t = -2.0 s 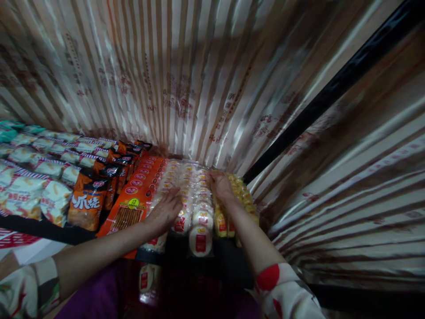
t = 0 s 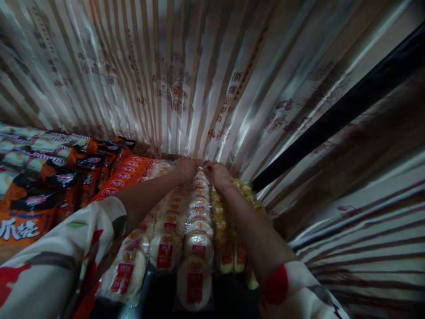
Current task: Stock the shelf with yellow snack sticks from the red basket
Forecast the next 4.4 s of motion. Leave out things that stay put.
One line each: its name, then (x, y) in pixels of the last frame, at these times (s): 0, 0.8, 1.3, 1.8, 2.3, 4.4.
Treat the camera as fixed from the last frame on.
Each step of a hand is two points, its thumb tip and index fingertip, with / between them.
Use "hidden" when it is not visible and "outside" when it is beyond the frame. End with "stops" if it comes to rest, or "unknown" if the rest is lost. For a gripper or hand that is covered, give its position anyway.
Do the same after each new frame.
right hand: (206, 169)/(204, 169) (206, 176)/(203, 176) (206, 175)/(205, 176) (206, 173)/(206, 174) (203, 185)/(200, 187) (203, 182)/(204, 184)

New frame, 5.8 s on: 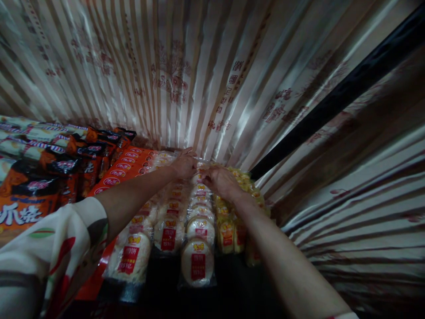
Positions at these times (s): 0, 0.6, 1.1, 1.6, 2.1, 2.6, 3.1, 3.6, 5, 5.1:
left hand: (195, 170)/(194, 174) (196, 175)/(193, 177) (194, 176)/(193, 179) (195, 175)/(192, 178) (194, 176)/(193, 179) (197, 180)/(195, 182) (194, 183)/(192, 187) (194, 184)/(192, 187) (194, 183)/(195, 185) (196, 185)/(197, 187)
right hand: (203, 180)/(203, 181) (205, 177)/(207, 180) (205, 183)/(202, 186) (202, 192)/(200, 191) (204, 188)/(202, 189) (204, 186)/(202, 187) (205, 187)/(201, 186) (200, 201)/(201, 201) (206, 196)/(206, 199) (206, 197)/(206, 200)

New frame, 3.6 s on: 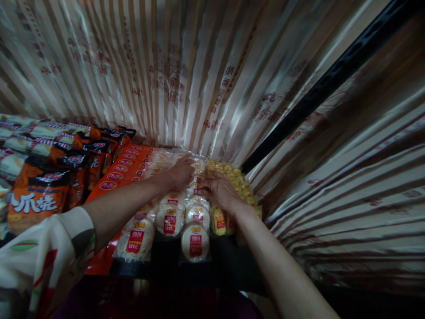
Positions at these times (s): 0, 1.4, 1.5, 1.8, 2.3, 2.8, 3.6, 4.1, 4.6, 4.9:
left hand: (191, 177)/(189, 180) (192, 176)/(192, 179) (194, 178)/(194, 180) (193, 186)/(194, 188) stops
right hand: (198, 192)/(198, 192) (202, 188)/(202, 190) (202, 188)/(202, 190) (203, 187)/(203, 189) (202, 188)/(200, 190) (195, 199)/(193, 203) (194, 199)/(192, 203) (192, 200)/(190, 203) (195, 200)/(191, 203) (196, 201)/(192, 204)

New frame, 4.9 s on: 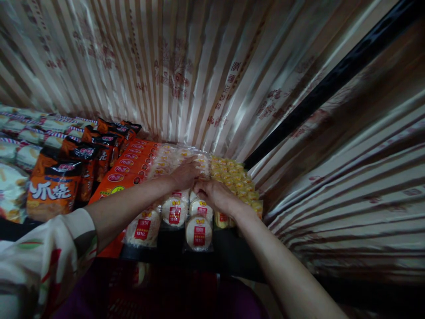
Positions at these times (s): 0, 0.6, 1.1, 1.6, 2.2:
left hand: (197, 180)/(197, 182) (197, 180)/(199, 182) (200, 181)/(197, 182) (198, 182)/(198, 181) (197, 188)/(202, 187)
right hand: (200, 194)/(196, 197) (201, 191)/(198, 195) (205, 189)/(201, 191) (204, 187)/(204, 187) (207, 190)/(205, 189)

